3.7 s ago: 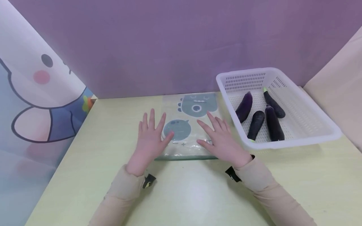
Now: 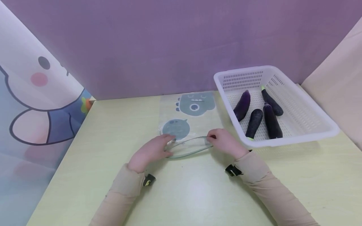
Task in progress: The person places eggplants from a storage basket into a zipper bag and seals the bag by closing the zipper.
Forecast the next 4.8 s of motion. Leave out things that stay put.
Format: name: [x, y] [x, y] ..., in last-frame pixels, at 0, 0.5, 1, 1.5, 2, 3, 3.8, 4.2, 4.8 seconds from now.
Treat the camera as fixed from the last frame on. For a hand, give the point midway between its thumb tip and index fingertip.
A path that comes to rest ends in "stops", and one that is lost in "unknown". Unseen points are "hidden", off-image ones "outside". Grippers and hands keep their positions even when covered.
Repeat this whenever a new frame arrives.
clear zipper bag with blue cartoon print: [190, 123] [191, 121] [190, 118] [188, 119] [188, 116] stops
left hand: [173, 145] [165, 131] [162, 132] [165, 132] [168, 128] [165, 120] stops
right hand: [207, 140] [207, 133] [207, 134] [209, 134] [208, 130] [207, 134] [209, 130] [205, 128] [203, 127]

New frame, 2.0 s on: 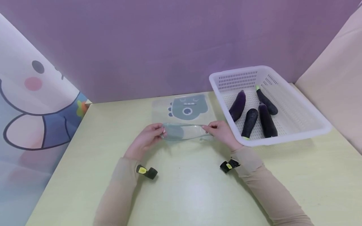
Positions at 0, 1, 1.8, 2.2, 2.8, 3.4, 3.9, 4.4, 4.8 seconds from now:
left hand: [164, 129] [161, 121] [162, 122] stops
right hand: [204, 130] [203, 135] [205, 130] [201, 128] [199, 128] [200, 129] [211, 127] [217, 126] [219, 118]

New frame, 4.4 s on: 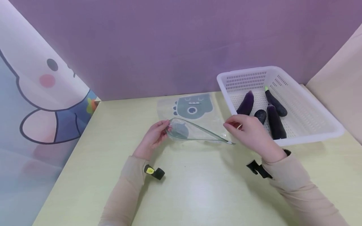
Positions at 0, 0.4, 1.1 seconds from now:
right hand: [224, 125] [227, 118] [230, 99]

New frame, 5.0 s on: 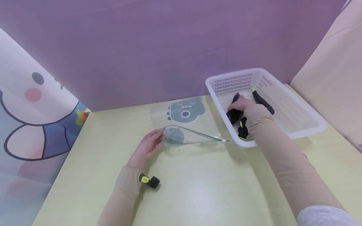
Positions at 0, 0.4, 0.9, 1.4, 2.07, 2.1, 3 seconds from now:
purple eggplant: [235, 109] [235, 109] [235, 109] [234, 109] [233, 107] [234, 107] [232, 101]
right hand: [233, 105] [232, 105] [230, 107] [231, 106] [231, 103] [230, 103] [231, 97]

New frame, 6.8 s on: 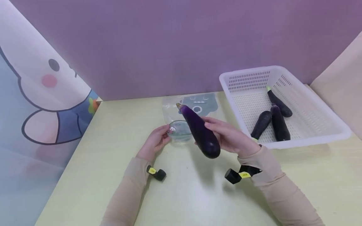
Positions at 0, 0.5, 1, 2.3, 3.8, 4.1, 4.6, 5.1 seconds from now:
purple eggplant: [200, 132] [200, 140] [200, 146] [194, 153] [188, 136] [186, 131] [183, 126] [182, 122]
right hand: [198, 123] [197, 130] [196, 138] [191, 150] [187, 134] [186, 130] [183, 128] [182, 123]

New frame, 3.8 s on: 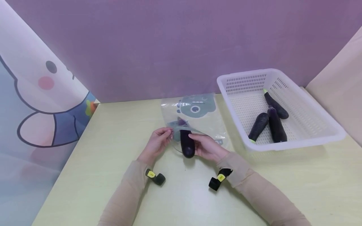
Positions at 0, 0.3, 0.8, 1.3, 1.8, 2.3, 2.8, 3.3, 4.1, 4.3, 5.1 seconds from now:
purple eggplant: [186, 137] [185, 132] [181, 128] [180, 124] [177, 120] [174, 122] stops
right hand: [185, 136] [184, 132] [181, 130] [180, 124] [176, 120] [170, 121] [171, 123] [172, 123] [176, 126] [175, 125] [174, 129]

